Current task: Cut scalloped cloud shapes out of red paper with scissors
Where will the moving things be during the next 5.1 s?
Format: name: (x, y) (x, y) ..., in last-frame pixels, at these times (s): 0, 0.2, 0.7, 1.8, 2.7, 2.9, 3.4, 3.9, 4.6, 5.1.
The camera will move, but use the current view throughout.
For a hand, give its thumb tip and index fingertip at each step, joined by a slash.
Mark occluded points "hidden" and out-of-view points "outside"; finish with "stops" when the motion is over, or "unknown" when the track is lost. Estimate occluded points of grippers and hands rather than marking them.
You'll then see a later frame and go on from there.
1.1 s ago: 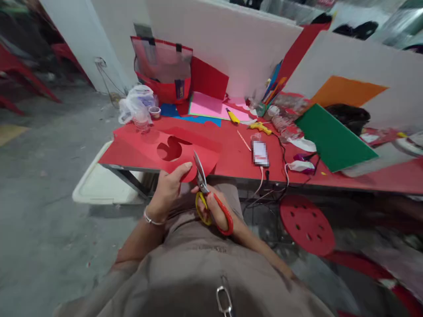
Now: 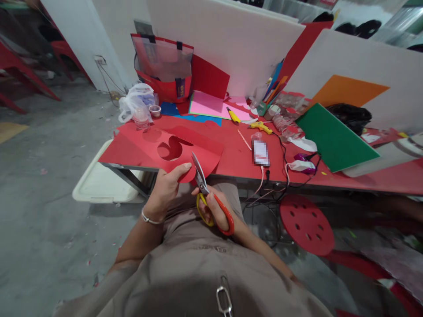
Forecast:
red paper sheet with scalloped cutouts: (174, 151) (175, 151) (176, 151) hidden (180, 150) (180, 150) (182, 150) (183, 150) (185, 151) (187, 151)

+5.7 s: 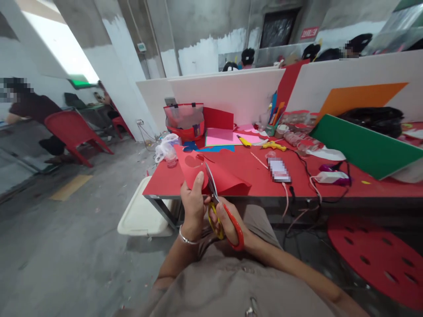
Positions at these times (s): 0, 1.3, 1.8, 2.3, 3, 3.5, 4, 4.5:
red paper sheet with scalloped cutouts: (208, 173) hidden (211, 171) (212, 170) (213, 171) (216, 171) (208, 173) (204, 173)
right hand: (216, 203)/(208, 211) (223, 204)/(208, 210) (223, 204)/(209, 211) (222, 205)/(210, 212) (223, 205)/(210, 212) (225, 200)/(214, 213) (212, 200)/(211, 213) (209, 200)/(210, 212)

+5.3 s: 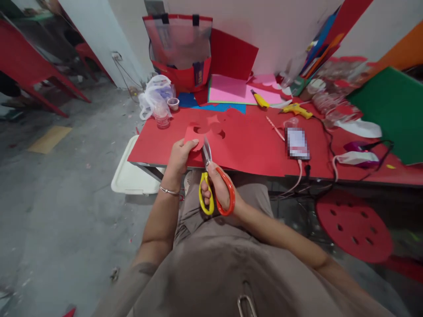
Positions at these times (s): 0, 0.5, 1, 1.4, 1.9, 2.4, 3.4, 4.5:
scissors with red and yellow handles: (210, 172) (209, 154) (209, 147) stops
red paper sheet with scalloped cutouts: (223, 141) (220, 131) (217, 128) (214, 125) stops
left hand: (197, 140)/(194, 144) (197, 134)/(194, 139) (197, 137)/(194, 144) (197, 136)/(194, 144) (198, 131)/(196, 143) (197, 134)/(196, 143) stops
right hand: (205, 160)/(206, 178) (211, 142)/(205, 163) (212, 135)/(198, 153) (210, 136)/(199, 153) (209, 135)/(200, 152) (208, 135)/(199, 152) (208, 137)/(199, 153) (209, 140)/(199, 154)

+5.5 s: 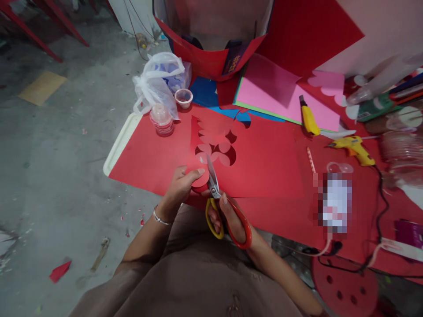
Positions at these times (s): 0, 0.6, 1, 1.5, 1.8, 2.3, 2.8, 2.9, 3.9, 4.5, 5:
scissors with red and yellow handles: (219, 199) (219, 199) (219, 199) (220, 199) (221, 199) (221, 199) (222, 199) (223, 199) (224, 204) stops
left hand: (205, 170)/(198, 179) (204, 170)/(199, 179) (204, 171)/(198, 180) (205, 171)/(201, 179) (205, 171)/(202, 179) (205, 172)/(201, 180) (205, 172)/(202, 180) (205, 172)/(201, 180) (203, 177)/(203, 183) stops
right hand: (221, 194)/(203, 200) (221, 194)/(204, 200) (222, 195)/(204, 200) (222, 194)/(206, 200) (223, 194)/(207, 202) (223, 195)/(208, 202) (224, 196)/(209, 202) (226, 197)/(210, 203) (226, 202)/(211, 207) stops

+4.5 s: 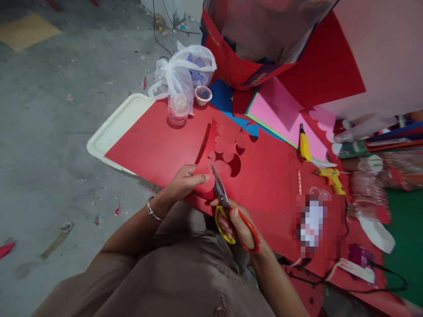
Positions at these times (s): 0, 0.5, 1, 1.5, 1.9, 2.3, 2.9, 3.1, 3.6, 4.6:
scissors with red and yellow handles: (227, 208) (227, 208) (224, 210) (218, 209) (210, 204) (212, 213) (214, 199) stops
red paper sheet with scalloped cutouts: (239, 170) (239, 170) (239, 173) (240, 175) (242, 174) (247, 179) (240, 174) stops
left hand: (212, 177)/(210, 185) (210, 177)/(210, 185) (207, 179)/(206, 186) (205, 173)/(201, 181) (196, 174)/(189, 177) (204, 168)/(193, 182) (198, 167)/(190, 179) stops
right hand: (232, 207)/(211, 208) (232, 207)/(211, 210) (229, 208)/(208, 212) (224, 204)/(202, 210) (214, 201)/(197, 216) (220, 209)/(192, 208) (221, 189)/(204, 213) (217, 186)/(206, 212) (218, 190)/(204, 208) (218, 190)/(204, 205)

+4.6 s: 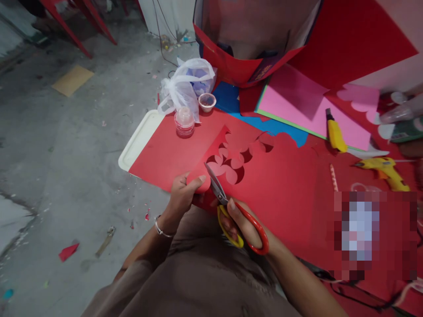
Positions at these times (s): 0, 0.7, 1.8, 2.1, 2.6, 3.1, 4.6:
red paper sheet with scalloped cutouts: (251, 178) (250, 178) (249, 179) (248, 180) (247, 180) (247, 181) (251, 187)
left hand: (207, 176)/(200, 187) (206, 176)/(201, 184) (204, 178)/(201, 184) (204, 178)/(202, 184) (203, 178)/(202, 184) (203, 179)/(201, 186) (201, 187)/(189, 201)
right hand: (228, 198)/(218, 212) (228, 200)/(225, 217) (229, 201)/(230, 220) (228, 199)/(230, 218) (226, 201)/(231, 220) (227, 201)/(230, 221) (226, 210)/(216, 221)

